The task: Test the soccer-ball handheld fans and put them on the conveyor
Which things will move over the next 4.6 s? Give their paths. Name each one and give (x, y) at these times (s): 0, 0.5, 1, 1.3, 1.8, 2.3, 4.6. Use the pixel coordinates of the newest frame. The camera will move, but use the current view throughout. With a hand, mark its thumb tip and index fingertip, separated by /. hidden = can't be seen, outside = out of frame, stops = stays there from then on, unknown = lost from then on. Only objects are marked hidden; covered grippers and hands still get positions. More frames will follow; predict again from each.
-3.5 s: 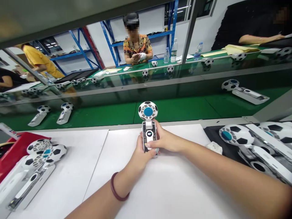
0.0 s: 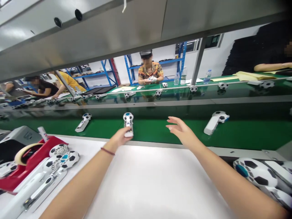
soccer-ball handheld fan: (128, 124) (157, 145) (157, 149) (154, 150) (155, 152) (157, 153) (190, 122)
soccer-ball handheld fan: (83, 122) (83, 122) (83, 122) (83, 122) (83, 122) (83, 122) (121, 124)
left hand: (131, 128)/(132, 130) (164, 161)/(156, 151) (158, 157)/(157, 155) (158, 158)/(156, 154) (159, 160)/(156, 153) (162, 167)/(158, 151) (125, 123)/(125, 125)
right hand: (169, 126)/(168, 118) (165, 125)/(163, 116) (165, 126)/(157, 131) (158, 132)/(149, 137) (149, 145)/(147, 144) (153, 145)/(150, 148) (176, 123)/(180, 129)

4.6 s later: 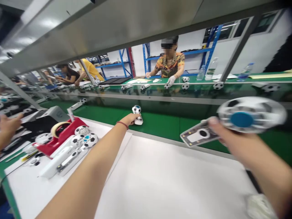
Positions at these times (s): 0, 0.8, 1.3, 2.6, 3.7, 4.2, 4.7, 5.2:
soccer-ball handheld fan: (230, 123) outside stops
soccer-ball handheld fan: (137, 115) (175, 148) (176, 148) (177, 151) (203, 140) (205, 130) (206, 125) (188, 118)
left hand: (140, 114)/(140, 117) (176, 155)/(172, 146) (180, 160)/(172, 147) (182, 166)/(176, 151) (163, 145)/(161, 137) (155, 141)/(157, 138) (158, 139)/(164, 144) (166, 145)/(168, 147)
right hand: (204, 123)/(207, 129) (177, 141)/(170, 131) (178, 138)/(171, 131) (179, 140)/(189, 120) (189, 138)/(186, 135) unknown

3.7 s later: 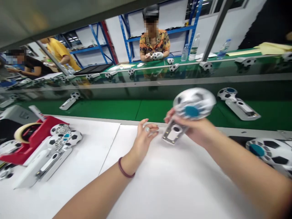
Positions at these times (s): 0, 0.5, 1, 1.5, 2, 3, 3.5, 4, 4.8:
soccer-ball handheld fan: (186, 116) (188, 108) (190, 103) (254, 99) stops
left hand: (149, 128)/(147, 121) (142, 126)/(144, 124) (144, 124)/(151, 127) (152, 128)/(156, 130) (158, 133)/(161, 132) (160, 135)/(159, 135) (160, 135)/(160, 135) (161, 135)/(162, 135) (155, 129)/(157, 129)

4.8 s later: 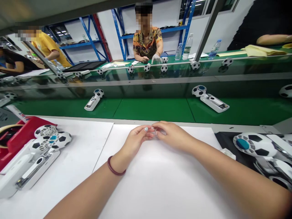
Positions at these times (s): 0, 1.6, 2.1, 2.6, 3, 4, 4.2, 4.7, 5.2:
soccer-ball handheld fan: (94, 100) (94, 100) (111, 96) (119, 97) (145, 111) (156, 119) (158, 120) (158, 127) (159, 127)
left hand: (149, 127)/(151, 128) (141, 126)/(144, 125) (112, 106)/(114, 104) (120, 102)/(118, 103) (145, 117)/(144, 120) (152, 130)/(151, 127) (154, 132)/(153, 129) (160, 140)/(156, 129) (161, 139)/(156, 127)

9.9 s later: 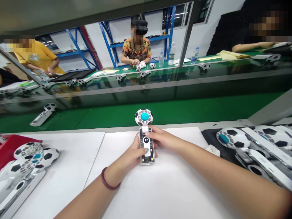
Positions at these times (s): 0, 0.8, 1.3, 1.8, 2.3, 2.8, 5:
soccer-ball handheld fan: (146, 136) (146, 135) (146, 135) (146, 135) (145, 135) (145, 135) (175, 99)
soccer-ball handheld fan: (43, 115) (43, 115) (43, 115) (43, 115) (43, 115) (43, 115) (88, 111)
left hand: (150, 148)/(148, 132) (150, 148)/(147, 133) (150, 148)/(147, 133) (150, 148)/(147, 133) (152, 148)/(147, 134) (151, 147)/(147, 134) (88, 112)/(85, 113)
right hand: (144, 134)/(142, 132) (144, 134)/(142, 132) (144, 134)/(142, 132) (144, 134)/(142, 132) (144, 134)/(142, 132) (144, 135)/(142, 132) (172, 102)/(180, 97)

